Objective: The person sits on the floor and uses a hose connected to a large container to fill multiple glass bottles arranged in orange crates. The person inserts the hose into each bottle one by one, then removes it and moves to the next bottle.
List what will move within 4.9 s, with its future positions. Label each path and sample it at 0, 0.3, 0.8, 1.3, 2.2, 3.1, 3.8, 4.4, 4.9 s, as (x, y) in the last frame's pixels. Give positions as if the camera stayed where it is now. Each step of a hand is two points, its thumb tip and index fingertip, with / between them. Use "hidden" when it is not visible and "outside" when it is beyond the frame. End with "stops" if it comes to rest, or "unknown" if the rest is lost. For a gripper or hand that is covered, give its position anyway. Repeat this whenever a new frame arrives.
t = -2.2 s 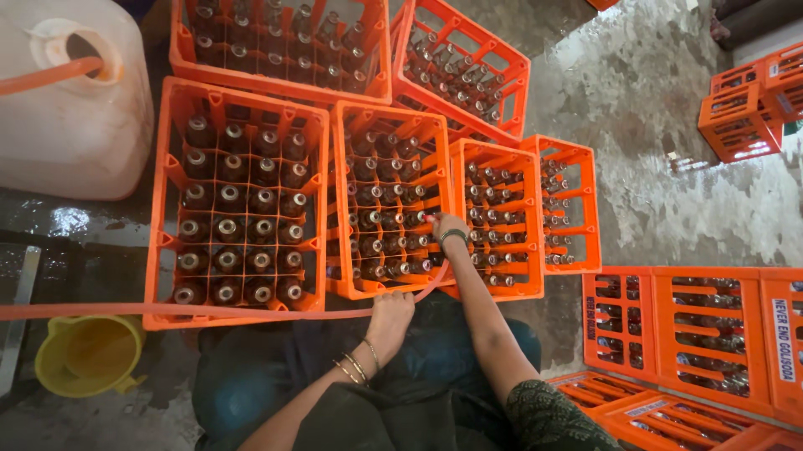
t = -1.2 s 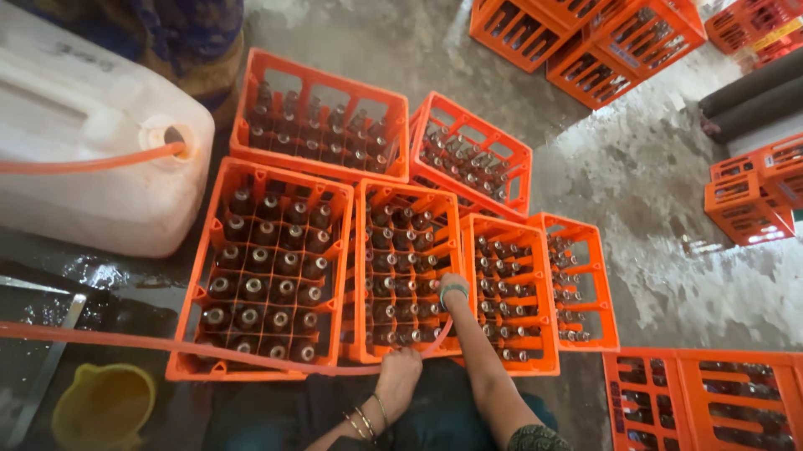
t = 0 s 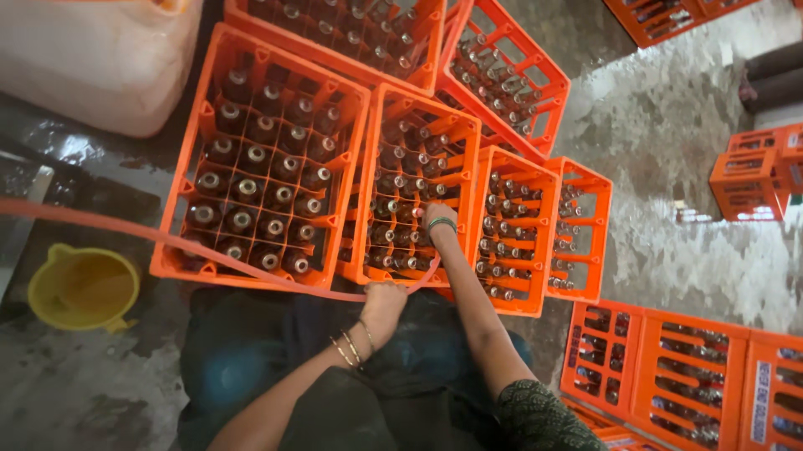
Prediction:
orange translucent filling hose: (257, 273) (253, 277) (249, 268) (248, 255) (242, 270) (240, 268) (213, 256) (199, 248) (217, 267)
left hand: (393, 299)/(396, 295) (380, 294)/(384, 290) (386, 291)/(389, 288) (382, 295)/(383, 291) (377, 301)/(373, 294) (374, 302)/(371, 295) (369, 308)/(362, 301) stops
right hand: (421, 212)/(434, 222) (424, 213)/(436, 222) (419, 211)/(434, 216) (421, 210)/(436, 222) (411, 211)/(418, 216) (408, 208)/(420, 212) (383, 205)/(388, 203) stops

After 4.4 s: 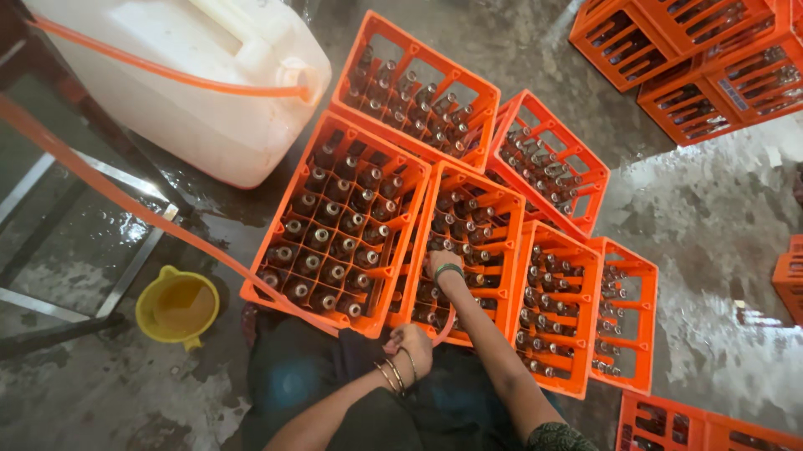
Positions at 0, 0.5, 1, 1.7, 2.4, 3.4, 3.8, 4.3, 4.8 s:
orange translucent filling hose: (266, 288) (277, 307) (282, 311) (284, 310) (285, 309) (290, 308) (291, 313) (297, 299) (297, 302)
left hand: (408, 357)/(401, 350) (407, 359)/(399, 353) (414, 351)/(409, 347) (423, 338)/(423, 331) (423, 339)/(423, 331) (429, 341)/(430, 326) (431, 335)/(441, 311) (431, 337)/(442, 313) (425, 333)/(434, 309)
right hand: (426, 261)/(434, 264) (429, 265)/(435, 267) (441, 250)/(440, 246) (435, 242)/(437, 243) (432, 242)/(441, 245) (453, 250)/(462, 250) (444, 244)/(459, 246) (445, 249)/(458, 250) (457, 247)/(467, 247)

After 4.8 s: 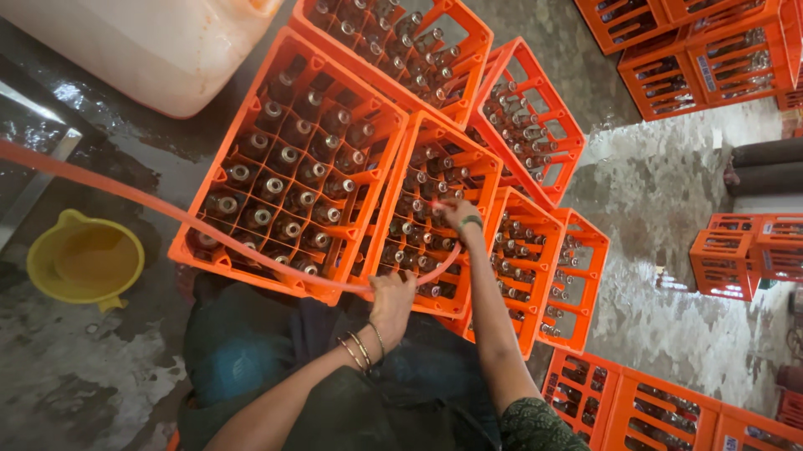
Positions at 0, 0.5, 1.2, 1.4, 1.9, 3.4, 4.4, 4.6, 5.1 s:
orange translucent filling hose: (251, 254) (256, 258) (262, 259) (261, 264) (263, 261) (271, 248) (272, 259) (274, 258) (271, 251)
left hand: (394, 296)/(405, 271) (396, 295)/(399, 288) (393, 301)/(395, 295) (395, 301)/(397, 294) (400, 300)/(403, 292) (400, 294)/(401, 290) (404, 295)/(420, 259) stops
right hand: (433, 203)/(442, 203) (450, 212)/(456, 215) (449, 211)/(448, 210) (446, 210)/(446, 210) (447, 209)/(451, 211) (463, 217)/(468, 219) (470, 195)/(476, 198) (473, 195)/(472, 197) (465, 193)/(469, 195)

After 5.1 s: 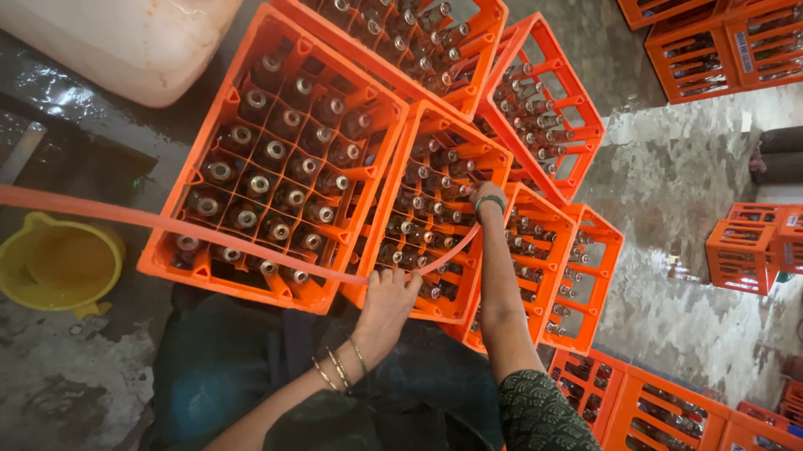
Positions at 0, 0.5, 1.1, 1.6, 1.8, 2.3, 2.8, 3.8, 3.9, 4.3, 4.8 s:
left hand: (393, 305)/(412, 269) (394, 303)/(409, 272) (393, 305)/(402, 289) (393, 305)/(401, 291) (394, 306)/(402, 292) (396, 308)/(403, 293) (394, 309)/(400, 296) stops
right hand: (469, 188)/(473, 190) (466, 184)/(472, 189) (460, 179)/(465, 184) (456, 178)/(459, 179) (451, 179)/(460, 180) (456, 180)/(460, 179) (451, 177)/(459, 176) (434, 168)/(431, 167) (435, 169)/(432, 167) (435, 168)/(431, 168) (426, 169)/(430, 169)

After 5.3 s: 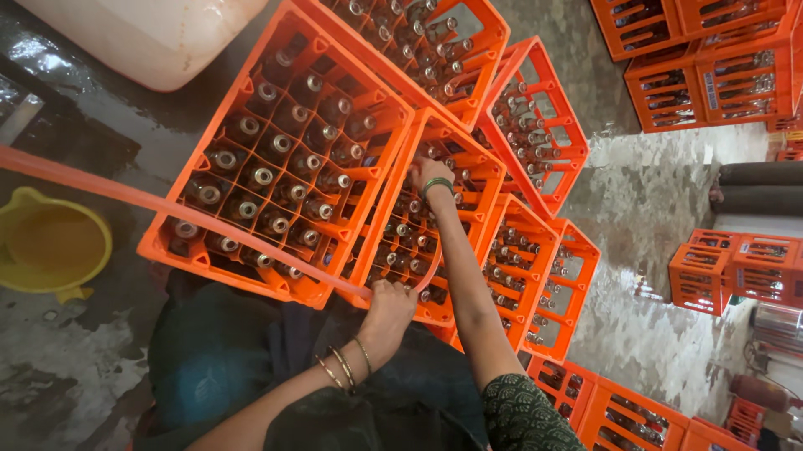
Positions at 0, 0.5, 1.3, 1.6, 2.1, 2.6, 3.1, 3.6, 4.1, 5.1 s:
orange translucent filling hose: (255, 242) (253, 242) (250, 242) (249, 239) (242, 242) (228, 244) (232, 243) (235, 247) stops
left hand: (392, 311)/(398, 297) (392, 309)/(397, 297) (396, 307)/(396, 298) (396, 310)/(399, 299) (400, 304)/(420, 273) (408, 303)/(416, 278) (409, 301)/(415, 277) (400, 304)/(412, 284) (398, 306)/(415, 278) (396, 308)/(415, 274)
right hand: (413, 168)/(414, 162) (413, 169)/(417, 161) (414, 165)/(416, 156) (425, 170)/(422, 165) (428, 142)/(432, 143) (424, 138)/(428, 141) (427, 140)/(432, 145) (431, 142)/(435, 145) (445, 153)/(448, 152) (439, 153)/(452, 157)

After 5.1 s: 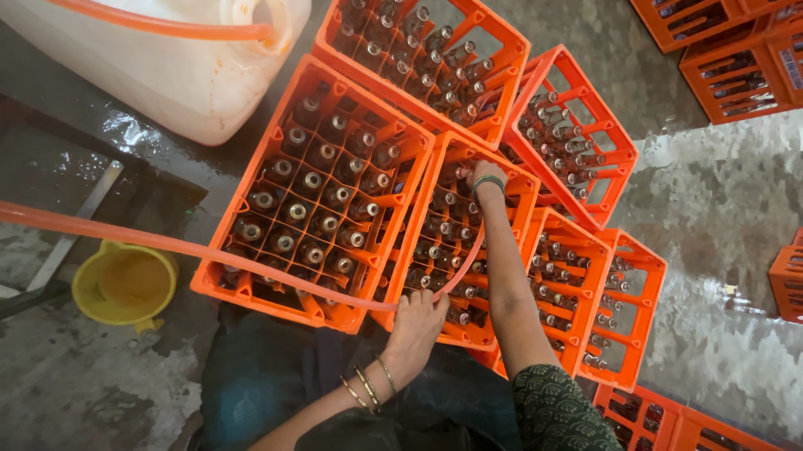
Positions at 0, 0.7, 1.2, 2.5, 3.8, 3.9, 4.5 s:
orange translucent filling hose: (276, 274) (280, 274) (280, 279) (289, 278) (260, 197) (258, 181) (239, 189)
right hand: (464, 170)/(479, 172) (489, 183)/(496, 182) (487, 182)/(492, 183) (501, 186)/(510, 189) (479, 165)/(495, 180) (483, 166)/(498, 181) (490, 171)/(504, 193)

